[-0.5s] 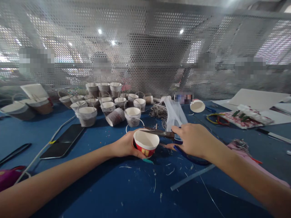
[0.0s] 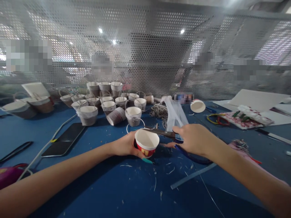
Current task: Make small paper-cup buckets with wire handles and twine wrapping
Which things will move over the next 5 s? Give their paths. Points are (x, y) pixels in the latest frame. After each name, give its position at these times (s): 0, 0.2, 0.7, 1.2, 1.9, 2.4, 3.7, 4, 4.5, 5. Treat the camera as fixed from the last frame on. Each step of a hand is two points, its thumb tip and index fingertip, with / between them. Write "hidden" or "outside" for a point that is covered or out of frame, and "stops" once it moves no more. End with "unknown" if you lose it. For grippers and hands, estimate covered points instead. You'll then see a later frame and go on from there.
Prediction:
left hand: (147, 161)/(152, 136) (148, 163)/(151, 133) (148, 162)/(152, 134) (148, 163)/(151, 135) (147, 165)/(153, 139) (146, 163)/(153, 135) (150, 161)/(153, 137) (146, 167)/(154, 136) (149, 168)/(156, 136) (147, 166)/(153, 136)

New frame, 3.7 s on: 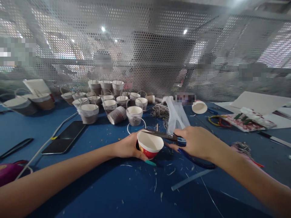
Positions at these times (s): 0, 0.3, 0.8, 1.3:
left hand: (150, 162)/(154, 138) (147, 167)/(156, 136) (149, 168)/(157, 137) (148, 166)/(154, 136)
right hand: (169, 143)/(179, 142) (171, 139)/(181, 138) (168, 143)/(176, 137) (169, 138)/(178, 135)

